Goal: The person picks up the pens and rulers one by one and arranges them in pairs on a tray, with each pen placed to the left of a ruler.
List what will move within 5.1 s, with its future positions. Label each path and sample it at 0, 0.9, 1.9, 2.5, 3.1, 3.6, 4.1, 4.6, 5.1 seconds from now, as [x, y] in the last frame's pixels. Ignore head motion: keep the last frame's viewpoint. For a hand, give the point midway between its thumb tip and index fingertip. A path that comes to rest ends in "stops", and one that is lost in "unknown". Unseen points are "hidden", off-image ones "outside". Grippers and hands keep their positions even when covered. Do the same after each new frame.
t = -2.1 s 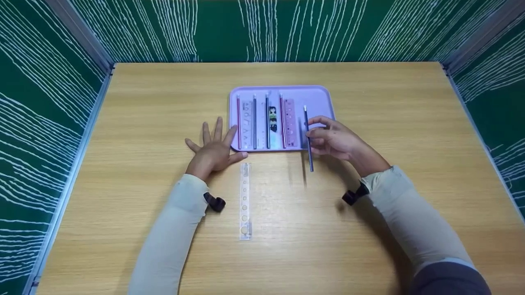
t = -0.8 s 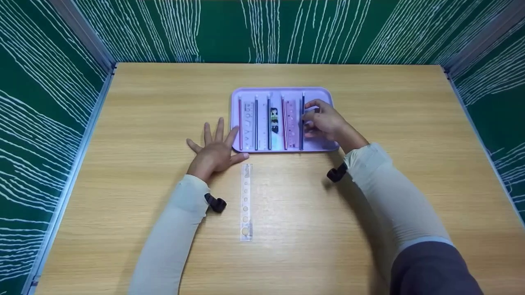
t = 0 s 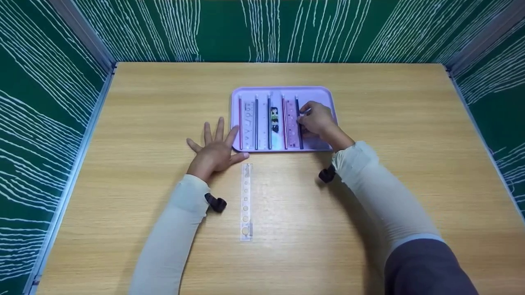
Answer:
right hand: [310, 116] [317, 117] [289, 142] [274, 155] [263, 169] [260, 176] [259, 176] [262, 178] [265, 173]

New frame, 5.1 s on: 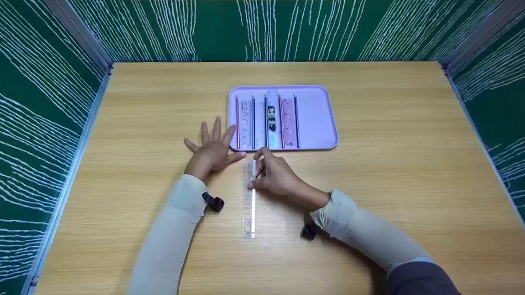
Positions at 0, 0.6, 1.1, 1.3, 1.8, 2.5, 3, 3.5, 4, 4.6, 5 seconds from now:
clear plastic stencil ruler: [249, 199] [256, 187] [263, 179] [267, 173] [274, 157] [291, 140] [306, 131] [311, 122] [311, 118] [307, 118] [305, 120]
right hand: [261, 171] [268, 163] [272, 158] [274, 160] [280, 154] [301, 137] [314, 125] [320, 113] [320, 109] [316, 113] [315, 115]

